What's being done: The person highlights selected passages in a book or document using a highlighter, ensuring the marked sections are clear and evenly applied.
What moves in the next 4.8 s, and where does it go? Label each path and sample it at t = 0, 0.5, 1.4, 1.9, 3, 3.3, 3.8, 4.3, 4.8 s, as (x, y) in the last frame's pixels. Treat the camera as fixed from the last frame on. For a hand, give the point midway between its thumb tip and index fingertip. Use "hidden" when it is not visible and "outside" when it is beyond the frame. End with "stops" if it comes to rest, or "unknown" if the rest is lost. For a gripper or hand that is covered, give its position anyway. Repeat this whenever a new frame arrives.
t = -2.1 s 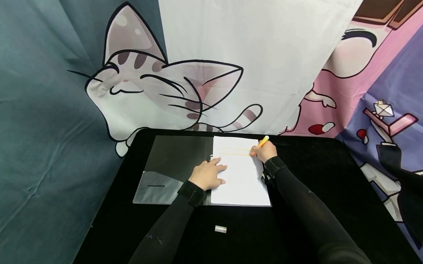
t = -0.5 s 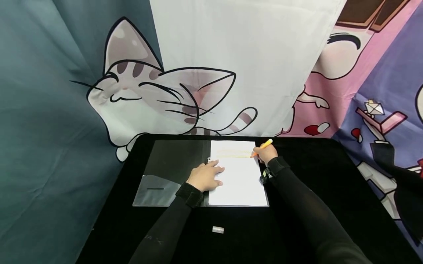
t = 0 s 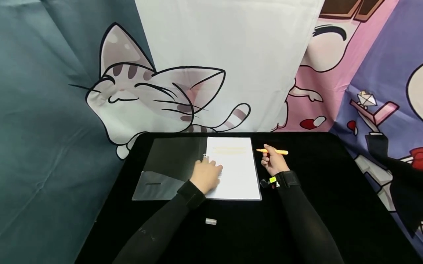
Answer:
white document page: (232, 166) (232, 166) (232, 166) (231, 165) (231, 164) (232, 162) (205, 151) (192, 160) (193, 162)
left hand: (218, 176) (237, 195) (247, 190) (248, 191) (246, 185) (242, 169) (189, 162) (169, 176) (175, 177)

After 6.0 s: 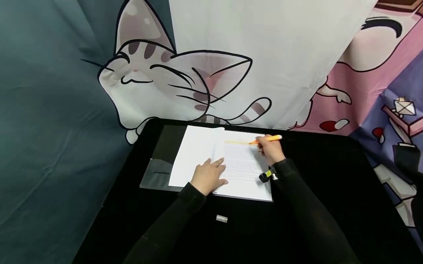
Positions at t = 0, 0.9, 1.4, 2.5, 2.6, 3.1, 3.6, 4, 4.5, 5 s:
orange highlighter: (266, 140) (237, 137) (237, 138) (238, 137) (238, 138) (239, 137) (240, 137) (241, 137) stops
right hand: (253, 140) (228, 140) (227, 141) (228, 139) (228, 139) (230, 140) (232, 141) (232, 140) (235, 140) (236, 140)

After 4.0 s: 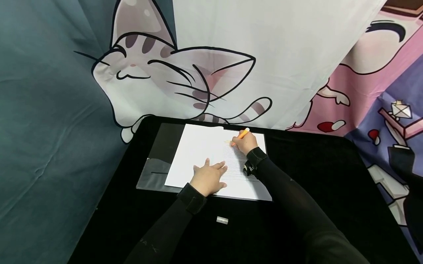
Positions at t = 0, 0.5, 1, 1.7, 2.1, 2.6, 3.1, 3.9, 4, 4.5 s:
orange highlighter: (241, 136) (243, 136) (244, 136) (246, 136) (247, 136) (248, 136) stops
right hand: (232, 140) (234, 140) (235, 140) (237, 140) (237, 140) (239, 140) stops

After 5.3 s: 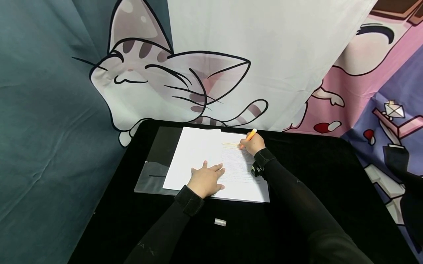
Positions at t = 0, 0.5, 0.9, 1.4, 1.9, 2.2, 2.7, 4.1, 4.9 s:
orange highlighter: (249, 138) (250, 138) (252, 138) (252, 138) (253, 138) (253, 138) (255, 139) (258, 139) (261, 139)
right hand: (241, 142) (242, 142) (243, 142) (244, 142) (245, 142) (244, 142) (246, 142) (250, 142) (252, 143)

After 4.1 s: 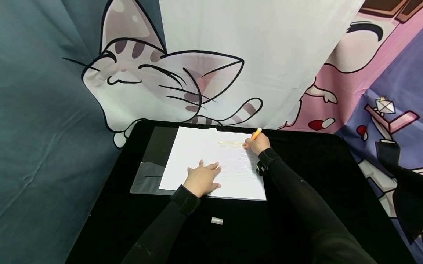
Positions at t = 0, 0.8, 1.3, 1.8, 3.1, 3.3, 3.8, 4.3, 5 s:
orange highlighter: (254, 137) (257, 138) (259, 137) (260, 138) (227, 136) stops
right hand: (245, 141) (247, 141) (250, 141) (252, 141) (216, 140) (216, 141) (216, 141) (217, 141) (219, 141)

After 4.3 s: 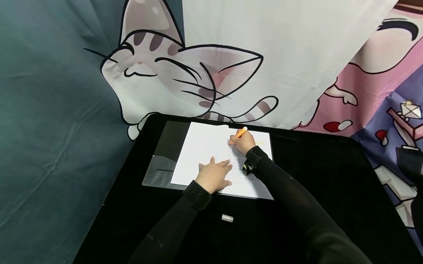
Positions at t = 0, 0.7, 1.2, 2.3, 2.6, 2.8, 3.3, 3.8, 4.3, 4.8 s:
orange highlighter: (239, 135) (240, 135) (243, 135) (245, 135) (245, 135) (246, 135) (248, 135) (250, 135) (251, 135) (253, 135)
right hand: (229, 138) (232, 139) (233, 139) (236, 139) (237, 138) (238, 139) (239, 139) (241, 138) stops

